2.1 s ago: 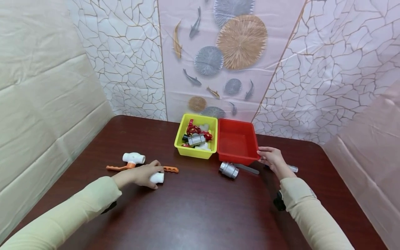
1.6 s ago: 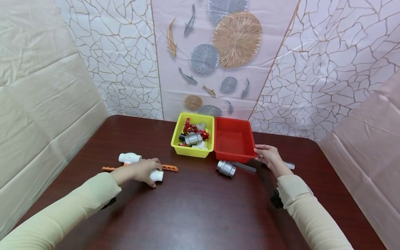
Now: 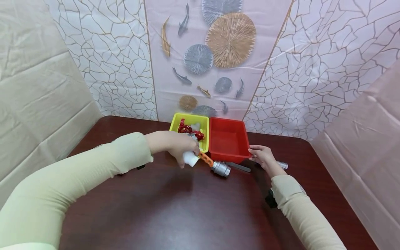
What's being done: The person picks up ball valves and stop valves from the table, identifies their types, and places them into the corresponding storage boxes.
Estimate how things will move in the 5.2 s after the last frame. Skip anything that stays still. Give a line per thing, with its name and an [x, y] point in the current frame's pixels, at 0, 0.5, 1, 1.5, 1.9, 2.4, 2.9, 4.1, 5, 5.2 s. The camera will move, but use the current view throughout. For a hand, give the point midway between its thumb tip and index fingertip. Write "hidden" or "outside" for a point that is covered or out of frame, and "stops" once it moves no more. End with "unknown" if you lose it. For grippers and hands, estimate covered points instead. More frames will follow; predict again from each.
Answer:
white ball valve with orange handle: [192, 158] [205, 148] [215, 139] [221, 140] [224, 138] [233, 140] [231, 144] [227, 148] stops
left hand: [194, 162] [207, 154] [219, 144] [225, 144] [229, 141] [237, 144] [235, 147] [230, 150] stops

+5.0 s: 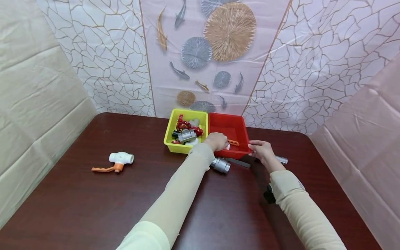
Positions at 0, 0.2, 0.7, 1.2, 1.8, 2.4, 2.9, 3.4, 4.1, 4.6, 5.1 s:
left hand: [229, 145] [229, 145] [227, 145] [230, 144] [224, 141] [217, 143] [215, 147] [214, 148] stops
right hand: [252, 143] [252, 143] [252, 143] [252, 144] [252, 144] [252, 144] [252, 143] [254, 143] [252, 148] [233, 159] [222, 162]

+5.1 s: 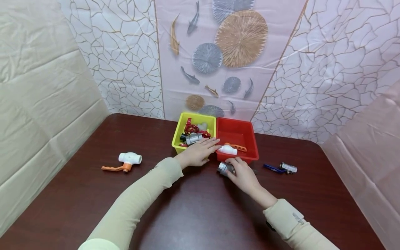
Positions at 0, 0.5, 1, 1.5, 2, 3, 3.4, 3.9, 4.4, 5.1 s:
steel ball valve with grey handle: [229, 169] [230, 169] [229, 169] [230, 169] [233, 170] [248, 170] [252, 173] [266, 173] [273, 165] [264, 153]
right hand: [230, 167] [224, 168] [222, 167] [223, 169] [226, 169] [242, 169] [246, 171] [259, 171] [265, 163] [257, 151]

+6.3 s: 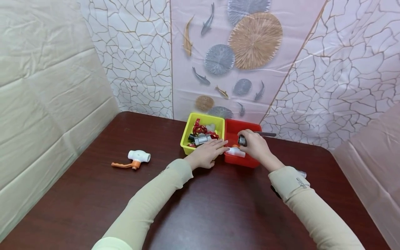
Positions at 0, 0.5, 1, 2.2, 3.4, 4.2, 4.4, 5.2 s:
steel ball valve with grey handle: [248, 140] [244, 137] [240, 137] [234, 139] [234, 140] [234, 141] stops
right hand: [242, 141] [239, 137] [235, 137] [230, 141] [230, 140] [232, 141] [233, 141] [241, 142]

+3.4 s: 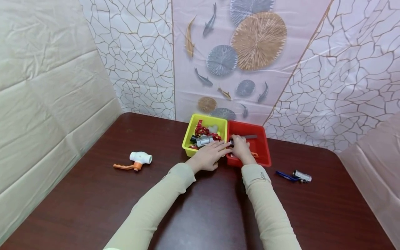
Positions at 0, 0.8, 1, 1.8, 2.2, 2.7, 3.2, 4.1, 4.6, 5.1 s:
right hand: [233, 142] [235, 143] [236, 143] [244, 143] [252, 144] [271, 145] [273, 153] stops

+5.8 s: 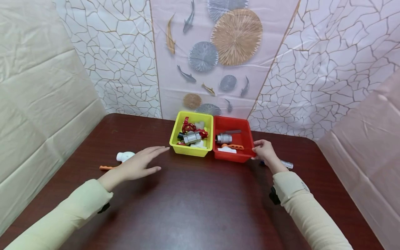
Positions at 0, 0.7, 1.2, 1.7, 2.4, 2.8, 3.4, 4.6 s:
white ball valve with orange handle: [125, 158] [125, 158] [125, 158] [129, 161] [131, 160] [131, 158] [136, 157] [175, 143]
left hand: [170, 158] [146, 159] [140, 166] [141, 164] [144, 160] [141, 161] [146, 159] [185, 147]

